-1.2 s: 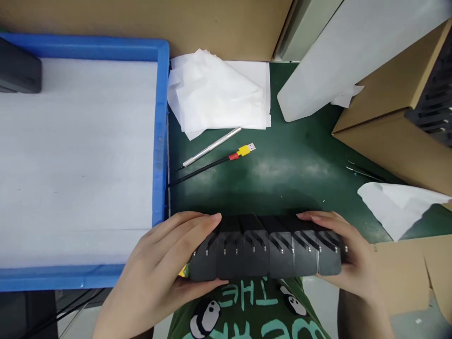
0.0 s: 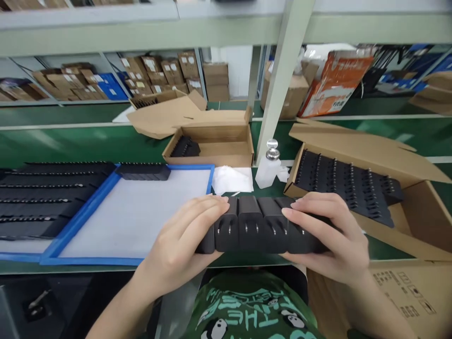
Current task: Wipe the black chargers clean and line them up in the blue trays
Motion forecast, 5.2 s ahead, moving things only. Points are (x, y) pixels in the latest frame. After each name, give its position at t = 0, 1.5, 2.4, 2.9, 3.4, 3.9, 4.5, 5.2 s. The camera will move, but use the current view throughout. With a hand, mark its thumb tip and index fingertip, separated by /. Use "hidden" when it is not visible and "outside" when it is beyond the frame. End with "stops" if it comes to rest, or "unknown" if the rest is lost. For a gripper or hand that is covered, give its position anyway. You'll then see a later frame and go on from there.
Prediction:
bunch of three black chargers: (227, 228) (237, 250) (246, 247) (242, 233) (240, 239) (239, 240) (237, 240) (231, 236)
bunch of three black chargers: (293, 226) (269, 250) (280, 250) (279, 251) (280, 250) (278, 249) stops
left hand: (223, 231)/(233, 209) (239, 263)/(237, 232) (241, 249)/(248, 231) (245, 241)/(247, 210) (247, 249)/(246, 212) (252, 260)/(246, 213) (251, 255)/(243, 212) (244, 256)/(237, 209)
right hand: (283, 237)/(283, 210) (261, 264)/(263, 231) (272, 266)/(282, 221) (276, 261)/(289, 222) (275, 260)/(287, 223) (274, 258)/(285, 223) stops

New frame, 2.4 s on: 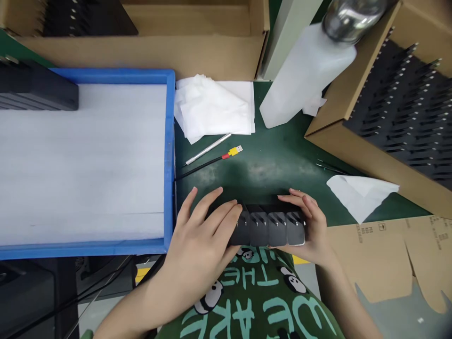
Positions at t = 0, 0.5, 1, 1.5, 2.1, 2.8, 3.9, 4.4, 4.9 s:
bunch of three black chargers: (239, 229) outside hidden hidden hidden hidden (237, 225) (233, 226) (222, 228)
bunch of three black chargers: (286, 228) (284, 226) (285, 221) (281, 222) (282, 222) (279, 221) (280, 226) stops
white wiping cloth: (360, 195) (360, 195) (360, 195) (360, 195) (360, 195) (360, 195) (360, 195) (356, 192) (390, 222)
right hand: (270, 239)/(303, 197) (278, 238)/(311, 193) (276, 233)/(304, 190) (275, 232)/(301, 190) (275, 231)/(300, 190) (274, 230)/(300, 190) (305, 261)/(341, 211) (361, 200)/(361, 204) (388, 226)/(404, 222)

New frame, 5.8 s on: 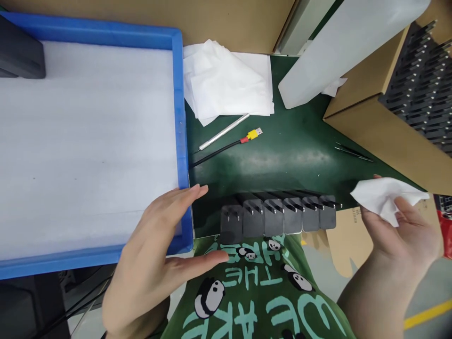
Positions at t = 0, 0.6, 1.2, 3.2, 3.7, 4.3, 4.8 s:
bunch of three black chargers: (253, 217) (253, 217) (256, 218) (240, 205) (244, 201) (250, 191) (288, 194)
white wiping cloth: (387, 198) (378, 194) (369, 194) (360, 149) (328, 211) (362, 201) hidden
left hand: (220, 246)/(202, 185) (221, 251)/(207, 196) (252, 239)/(264, 196) unknown
right hand: (392, 198)/(392, 193) (394, 203)/(397, 193) (386, 202)/(396, 192) (356, 148)/(323, 149) (345, 199)/(294, 204) (358, 200)/(314, 203) (393, 285)/(329, 256)

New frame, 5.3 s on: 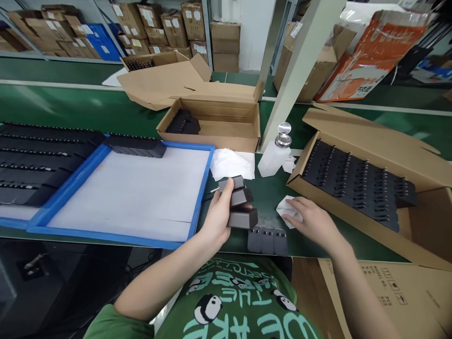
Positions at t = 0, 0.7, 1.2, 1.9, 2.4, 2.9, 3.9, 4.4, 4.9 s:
bunch of three black chargers: (239, 202) (248, 215) (245, 193) (245, 190) (248, 195) (373, 234) (408, 210) (412, 213) (408, 214)
white wiping cloth: (288, 210) (245, 196) (267, 202) (282, 194) (284, 206) stops
left hand: (232, 178)/(237, 185) (248, 181)/(254, 189) (242, 167)/(240, 173) (235, 165)/(246, 176) (234, 162)/(252, 175) unknown
right hand: (287, 208)/(285, 203) (263, 214)/(251, 215) (282, 211)/(274, 197) (296, 203)/(282, 188) (274, 223)/(281, 177) (292, 253)/(333, 182) (393, 216)/(398, 205) (396, 216)/(402, 204) (399, 212)/(406, 206)

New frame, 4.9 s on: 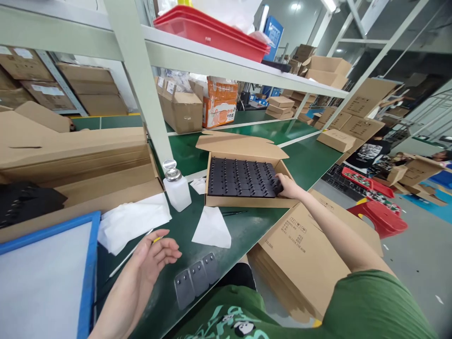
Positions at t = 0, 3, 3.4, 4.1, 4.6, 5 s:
bunch of three black chargers: (276, 185) (251, 189) (251, 189) hidden hidden hidden
bunch of three black chargers: (197, 280) (155, 266) (151, 283) (161, 292) (223, 241) (239, 237)
white wiping cloth: (211, 229) (126, 311) (202, 236) (209, 224) stops
left hand: (155, 234)/(167, 231) (127, 255)/(157, 261) (120, 257)/(153, 253) unknown
right hand: (275, 185)/(276, 179) outside (214, 248)/(200, 239) (171, 338)/(167, 237) (227, 275)/(222, 213) (253, 249)/(239, 209)

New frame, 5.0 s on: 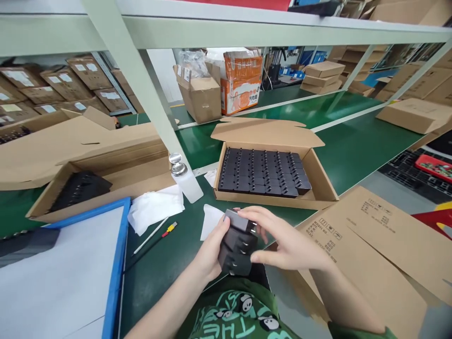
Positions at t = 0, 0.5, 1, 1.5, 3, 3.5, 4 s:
bunch of three black chargers: (237, 244) (252, 244) (244, 252) (257, 243) (320, 181) hidden hidden
left hand: (231, 216)/(240, 218) (248, 213)/(268, 245) (242, 214)/(265, 220) (251, 209)/(269, 224) (227, 220)/(245, 222) (100, 285)/(149, 260) outside
right hand: (247, 264)/(236, 214) (272, 252)/(260, 220) (306, 162)/(310, 155) (285, 243)/(252, 210) (322, 188)/(315, 174) unknown

